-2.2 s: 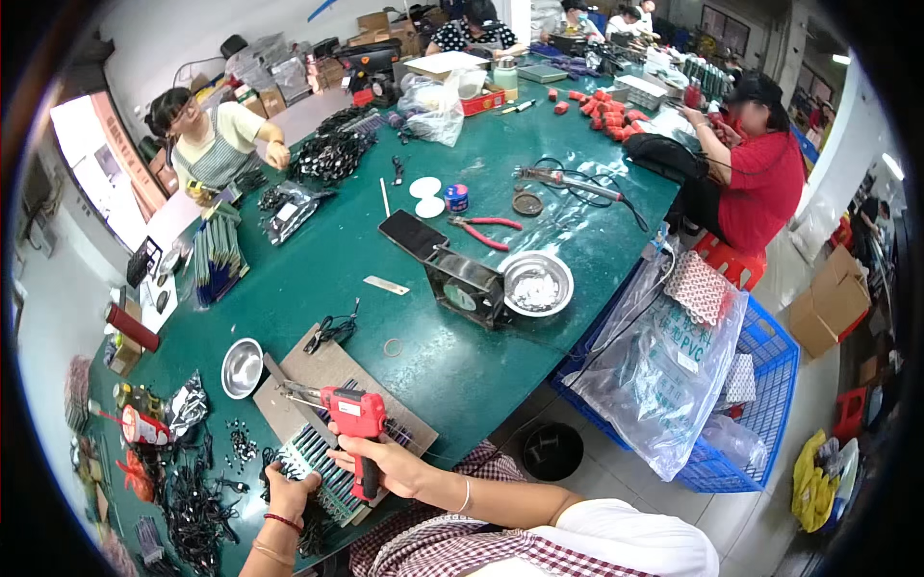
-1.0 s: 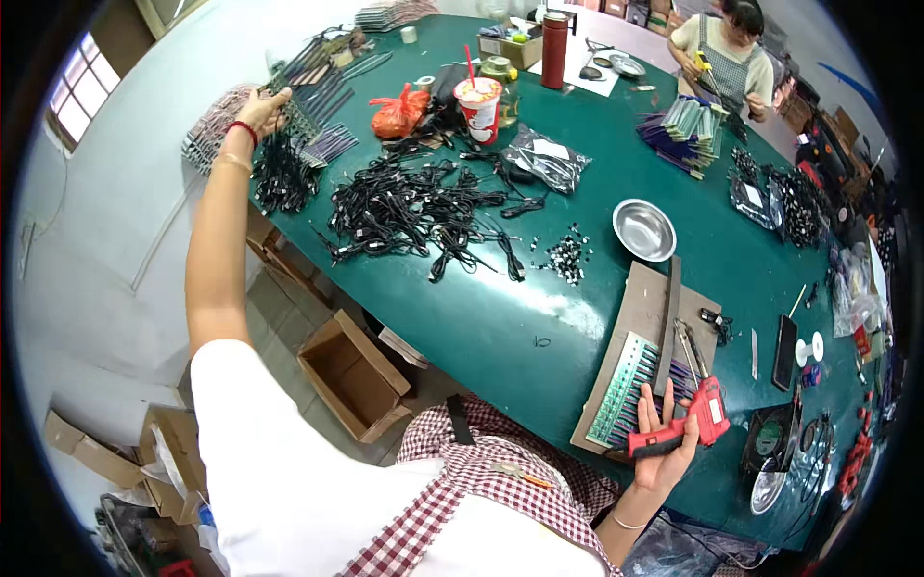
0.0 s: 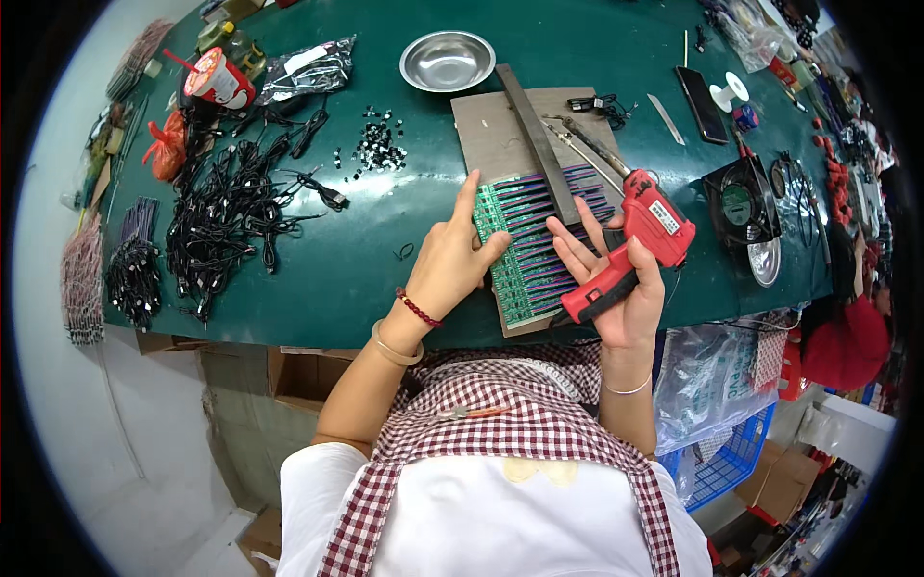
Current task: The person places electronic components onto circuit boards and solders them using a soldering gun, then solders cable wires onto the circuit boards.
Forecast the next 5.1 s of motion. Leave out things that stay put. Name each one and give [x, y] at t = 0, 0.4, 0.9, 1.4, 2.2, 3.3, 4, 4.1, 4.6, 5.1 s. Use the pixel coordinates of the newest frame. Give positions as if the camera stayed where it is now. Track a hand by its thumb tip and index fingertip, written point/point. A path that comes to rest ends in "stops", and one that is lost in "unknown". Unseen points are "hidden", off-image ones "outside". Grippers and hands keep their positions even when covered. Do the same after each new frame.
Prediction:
red soldering gun: [653, 221] [646, 222] [705, 250] [720, 260] [593, 245] [631, 270] [600, 279] [601, 279] [598, 278] [614, 280]
left hand: [505, 237]/[472, 178] [503, 243]/[482, 179] [417, 147]/[402, 113] [406, 159]/[400, 159] [492, 274]/[487, 254] [465, 203]/[463, 211] unknown
right hand: [635, 238]/[615, 219] [633, 237]/[612, 221] [692, 269]/[673, 245] [704, 284]/[689, 258] [534, 302]/[555, 252] [601, 309]/[604, 282] [569, 327]/[574, 305] [570, 328]/[575, 306] [570, 321]/[576, 301] [584, 319]/[589, 298]

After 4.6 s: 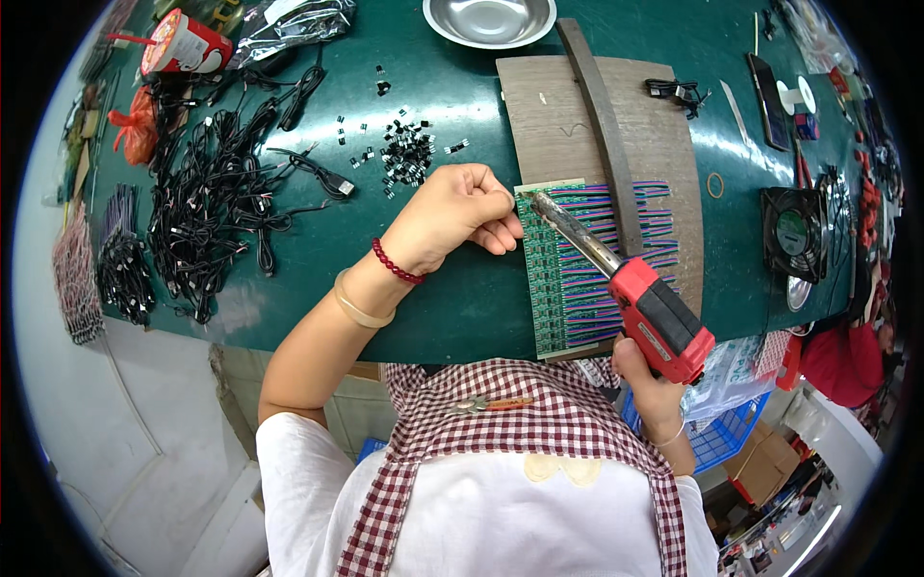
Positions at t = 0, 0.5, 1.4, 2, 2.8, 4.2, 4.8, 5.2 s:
red soldering gun: [650, 304] [665, 309] [717, 314] [642, 282] [655, 320] [644, 325] [681, 329] [707, 330]
small black electronic component: hidden hidden hidden [574, 340] [514, 209] stops
left hand: [510, 200]/[507, 207] [510, 199]/[507, 208] [450, 142]/[442, 144] [565, 341]/[561, 333] [505, 210]/[502, 217] [508, 211]/[503, 218] [483, 189]/[478, 187] [456, 151]/[446, 144]
right hand: [613, 347]/[622, 326] [628, 348]/[635, 321] [668, 351]/[678, 309] [584, 338]/[597, 320] [625, 356]/[627, 333] [607, 363]/[614, 346] [638, 360]/[646, 326] [657, 360]/[666, 321]

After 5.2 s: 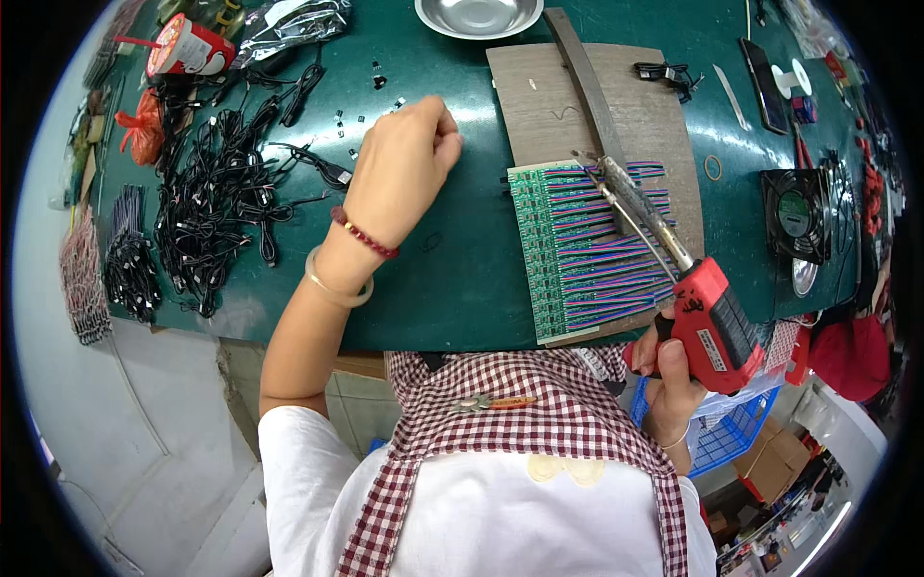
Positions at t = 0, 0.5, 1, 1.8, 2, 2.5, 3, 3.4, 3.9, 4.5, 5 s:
red soldering gun: [710, 310] [644, 283] [689, 281] [648, 314] [646, 320] [647, 320] [663, 317] [671, 314] [650, 312] [690, 315] [678, 279]
small black electronic component: hidden [583, 324] [517, 237] [513, 204] stops
left hand: [452, 139]/[442, 133] [575, 325]/[563, 325] [509, 243]/[507, 245] [505, 210]/[500, 215] [504, 211]/[499, 216] [506, 210]/[499, 215] [507, 210]/[498, 215] [508, 209]/[497, 216] [506, 209]/[499, 216] [436, 114]/[422, 107] [564, 336]/[556, 313]
right hand: [660, 341]/[668, 303] [586, 331]/[593, 309] [635, 317]/[644, 283] [611, 353]/[617, 334] [609, 357]/[615, 339] [611, 357]/[616, 334] [621, 353]/[624, 340] [629, 351]/[630, 336] [615, 349]/[623, 324] [651, 346]/[658, 313] [603, 337]/[626, 279]

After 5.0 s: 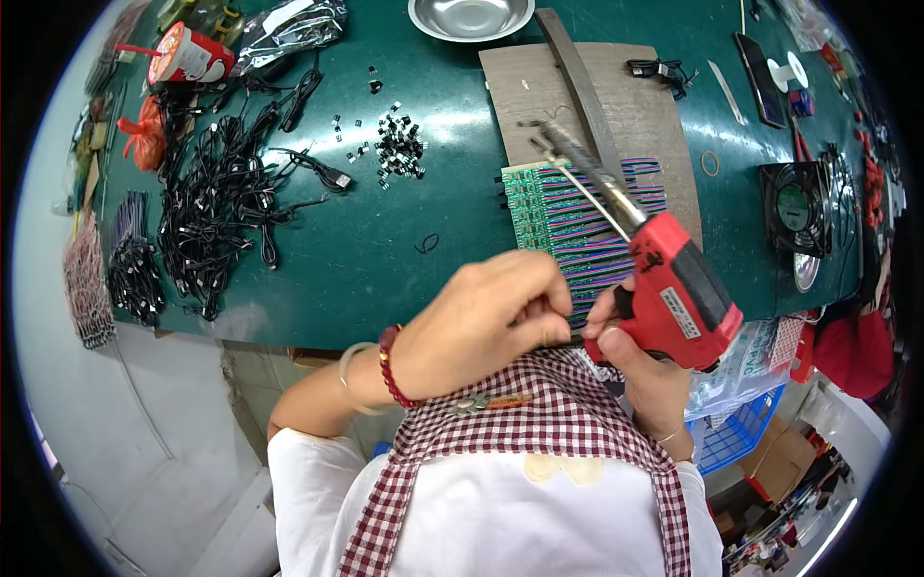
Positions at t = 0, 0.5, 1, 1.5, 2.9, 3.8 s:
red soldering gun: [674, 276] [633, 281] [673, 320] [653, 322] [692, 329] [651, 297]
small black electronic component: [573, 338] [571, 331] [511, 220] stops
left hand: [561, 333]/[552, 310] [558, 335]/[559, 332] [507, 221]/[500, 232] [510, 220]/[501, 230] [437, 169]/[416, 166] [579, 343]/[572, 327]
right hand: [599, 334]/[622, 276] [583, 325]/[586, 314] [635, 355]/[633, 353] [615, 355]/[620, 335] [650, 358]/[658, 321] [582, 352]/[600, 298]

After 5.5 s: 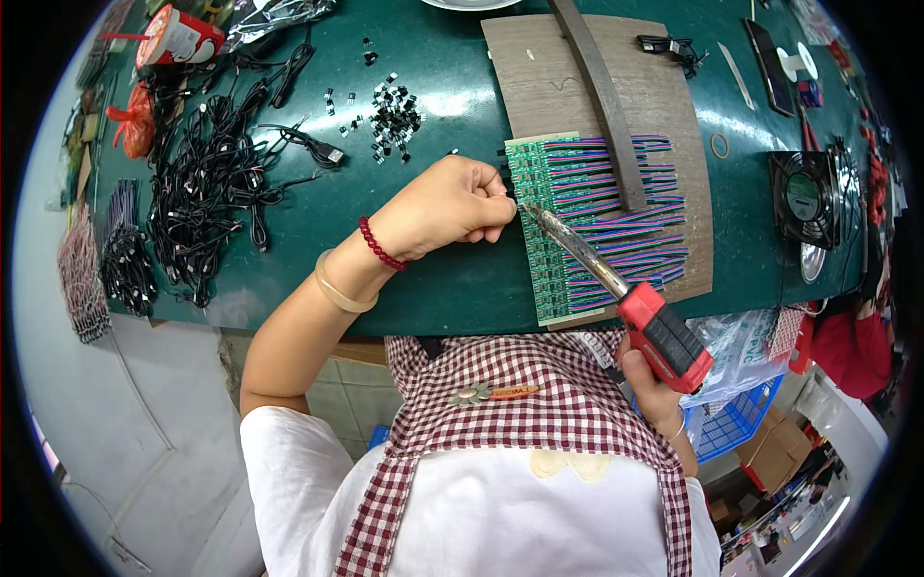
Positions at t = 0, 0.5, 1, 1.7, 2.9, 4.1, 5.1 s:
red soldering gun: [654, 325] [672, 324] [700, 323] [638, 291] [659, 330] [684, 333] [651, 298]
small black electronic component: hidden hidden hidden [576, 331] [517, 223] stops
left hand: [514, 210]/[497, 218] [513, 210]/[498, 220] [454, 155]/[441, 149] [563, 335]/[562, 327] [512, 226]/[502, 234] [511, 227]/[506, 233] [569, 344]/[573, 320]
right hand: [615, 356]/[623, 337] [632, 354]/[632, 345] [665, 353]/[666, 308] [582, 337]/[590, 308] [624, 360]/[624, 353] [644, 367]/[650, 324] [590, 343]/[597, 319]

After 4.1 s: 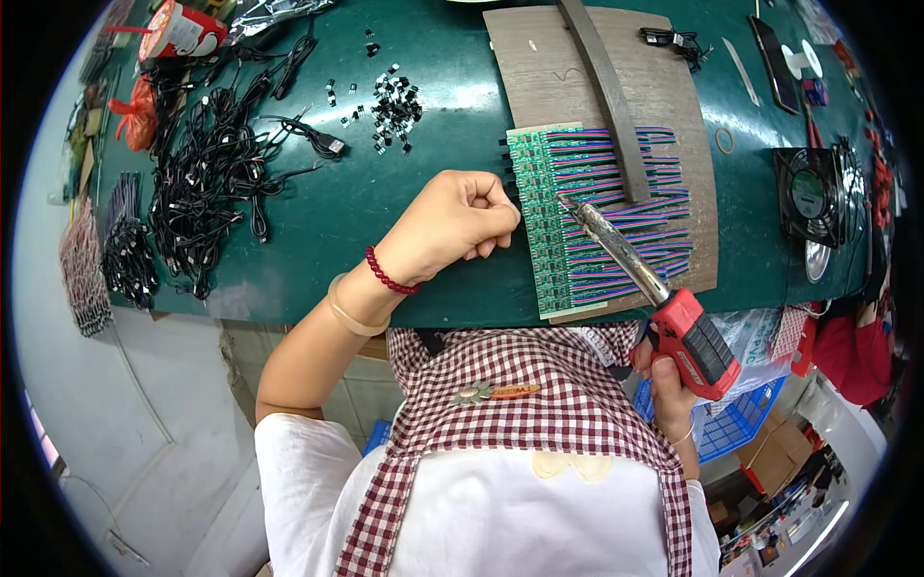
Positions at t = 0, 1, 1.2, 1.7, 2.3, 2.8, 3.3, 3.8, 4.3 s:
red soldering gun: [689, 330] [656, 292] [645, 292] [676, 328] [661, 338] [659, 340] [668, 341] [695, 339] [726, 342]
small black electronic component: hidden [584, 337] [583, 331] [522, 231] stops
left hand: [515, 218]/[509, 224] [572, 337]/[576, 313] [568, 337]/[564, 328] [514, 234]/[510, 240] [519, 226]/[505, 232] [522, 228]/[506, 233] [521, 227]/[504, 233] [513, 224]/[500, 230] [422, 153]/[411, 153]
right hand: [647, 364]/[654, 321] [593, 337]/[600, 313] [587, 329]/[597, 307] [633, 358]/[639, 339] [624, 364]/[631, 346] [619, 367]/[627, 349] [627, 368]/[633, 351] [646, 367]/[652, 341] [679, 366]/[685, 319]

